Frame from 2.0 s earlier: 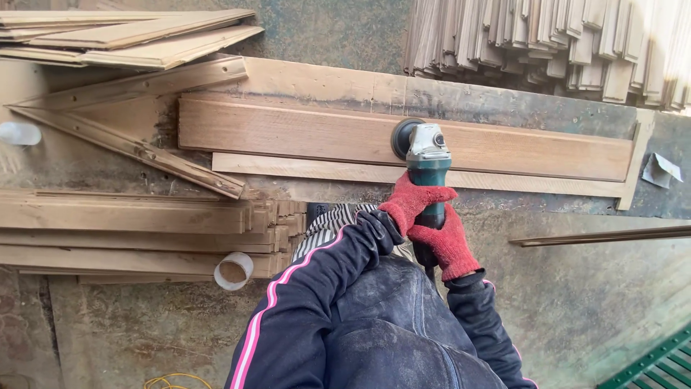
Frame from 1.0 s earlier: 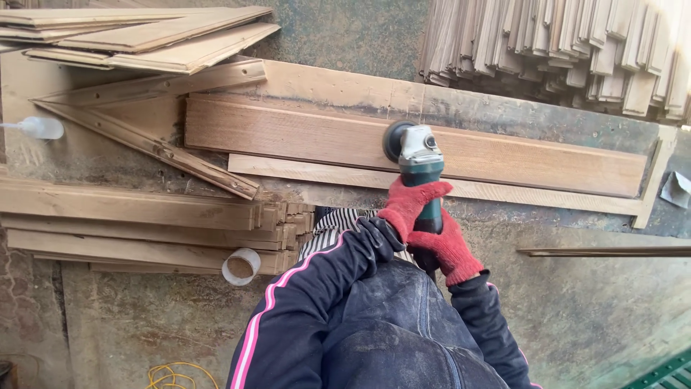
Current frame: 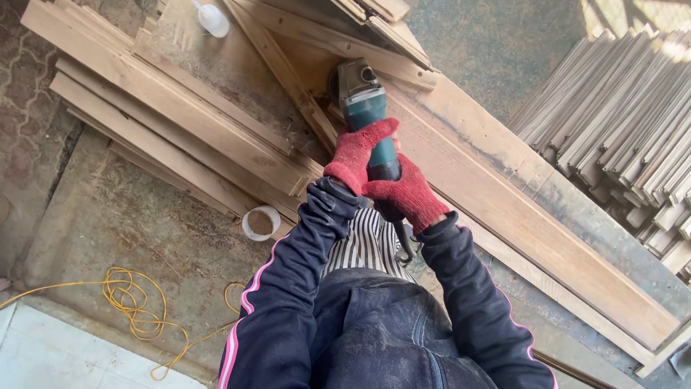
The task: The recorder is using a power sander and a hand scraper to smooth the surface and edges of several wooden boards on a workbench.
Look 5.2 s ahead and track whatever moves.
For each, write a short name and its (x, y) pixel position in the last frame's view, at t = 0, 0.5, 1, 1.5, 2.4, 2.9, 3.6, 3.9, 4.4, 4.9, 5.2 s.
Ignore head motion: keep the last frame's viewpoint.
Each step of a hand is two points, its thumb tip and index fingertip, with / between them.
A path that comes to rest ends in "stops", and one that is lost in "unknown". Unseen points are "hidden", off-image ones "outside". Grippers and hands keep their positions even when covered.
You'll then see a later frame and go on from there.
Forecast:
teal and silver power sander: (366, 115) (396, 139) (454, 184) (379, 121) (469, 185) (445, 166) (402, 151) (446, 195) (440, 159) (495, 208) (470, 190)
left hand: (400, 126)/(376, 126) (428, 154)/(407, 148) (483, 207)/(458, 191) (417, 136)/(390, 128) (501, 207)/(472, 190) (488, 184)/(447, 167) (436, 168)/(407, 160) (476, 214)/(453, 197) (468, 182)/(437, 171) (527, 232)/(499, 212) (499, 211)/(469, 197)
right hand: (358, 191)/(378, 173) (377, 214)/(397, 196) (428, 252)/(445, 239) (367, 201)/(384, 181) (437, 255)/(453, 234) (415, 242)/(433, 222) (386, 233)/(400, 208) (427, 274)/(442, 249) (417, 237)/(431, 216) (459, 274)/(471, 258) (447, 263)/(462, 243)

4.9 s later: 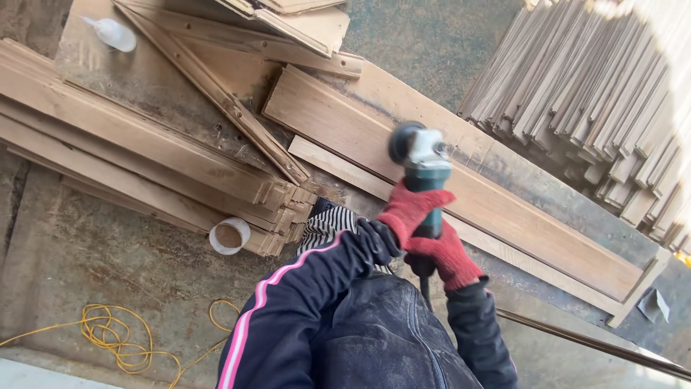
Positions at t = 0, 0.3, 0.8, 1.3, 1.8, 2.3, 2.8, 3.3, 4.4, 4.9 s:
teal and silver power sander: (425, 176) (401, 163) (439, 192) (307, 111) (429, 173) (385, 158) (316, 123) (319, 116) (290, 137) (287, 125)
left hand: (456, 194)/(433, 180) (430, 179)/(405, 171) (466, 213)/(442, 197) (340, 122)/(324, 119) (459, 189)/(437, 173) (417, 171)/(394, 163) (348, 132)/(332, 129) (354, 122)/(337, 117) (322, 138)/(309, 141) (318, 129)/(304, 125)
right hand: (399, 247)/(411, 229) (387, 238)/(401, 217) (415, 259)/(428, 241) (309, 191)/(324, 171) (401, 241)/(413, 227) (370, 231)/(382, 210) (315, 205)/(330, 181) (318, 202)/(330, 179) (307, 211)/(317, 185) (296, 204)/(307, 180)

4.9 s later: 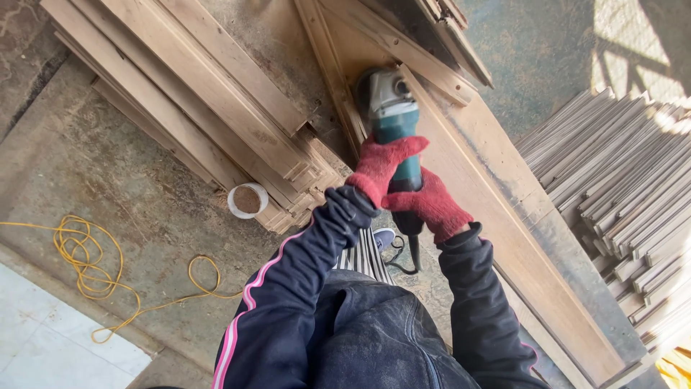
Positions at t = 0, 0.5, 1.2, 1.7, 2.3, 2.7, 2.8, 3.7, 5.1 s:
teal and silver power sander: (395, 124) (493, 209) (434, 146) (468, 174) (432, 133) (480, 182) (501, 215) (460, 172) (435, 173)
left hand: (425, 142)/(402, 130) (521, 236)/(494, 211) (463, 169)/(436, 153) (497, 200)/(468, 177) (462, 155)/(430, 141) (503, 207)/(471, 187) (525, 242)/(495, 217) (481, 197)/(454, 177) (450, 194)/(417, 178)
right hand: (377, 205)/(390, 185) (447, 273)/(457, 255) (401, 222)/(414, 202) (428, 246)/(440, 228) (404, 209)/(416, 189) (443, 250)/(454, 232) (463, 275)/(473, 258) (419, 239)/(435, 223) (408, 243)/(420, 219)

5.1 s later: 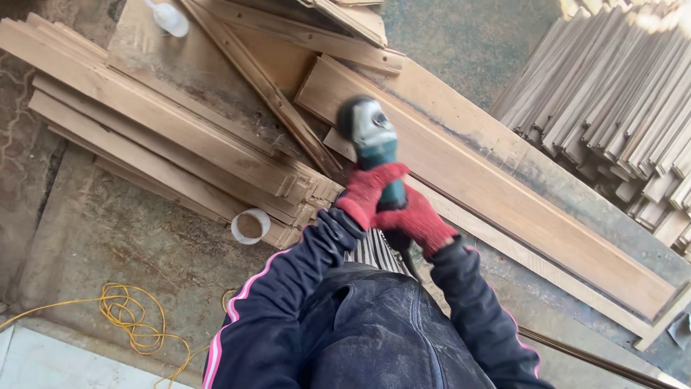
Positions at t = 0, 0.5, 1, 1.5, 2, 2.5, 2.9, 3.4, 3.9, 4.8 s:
teal and silver power sander: (376, 151) (441, 183) (463, 211) (546, 258) (503, 248) (505, 254) (531, 260) (514, 247) (406, 168) (517, 228)
left hand: (399, 166)/(373, 162) (469, 208)/(448, 191) (477, 230)/(459, 215) (555, 288)/(533, 261) (524, 276)/(506, 256) (532, 285)/(504, 263) (549, 291)/(530, 270) (529, 276)/(510, 254) (426, 178)/(405, 171) (540, 258)/(514, 231)
right hand: (361, 225)/(374, 200) (413, 254)/(427, 231) (437, 276)/(450, 250) (500, 301)/(508, 297) (472, 304)/(482, 286) (477, 313)/(485, 296) (487, 307)/(494, 298) (478, 305)/(488, 292) (395, 238)/(408, 219) (473, 289)/(483, 275)

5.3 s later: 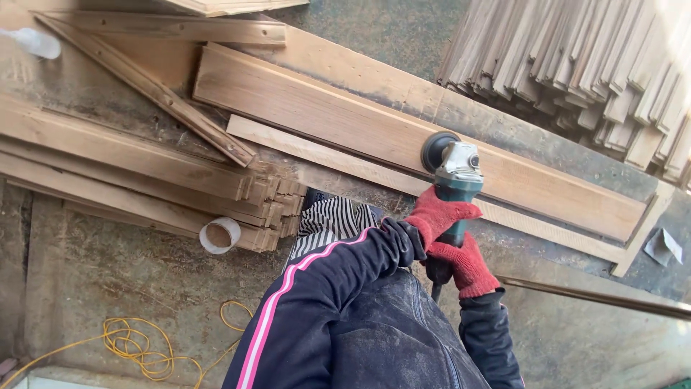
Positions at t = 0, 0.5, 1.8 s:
teal and silver power sander: (457, 188) (301, 124) (252, 109)
left hand: (478, 211)/(457, 192) (333, 133)/(320, 129) (278, 118)/(273, 114)
right hand: (419, 252)/(430, 241) (295, 206)/(308, 184) (277, 183)/(276, 163)

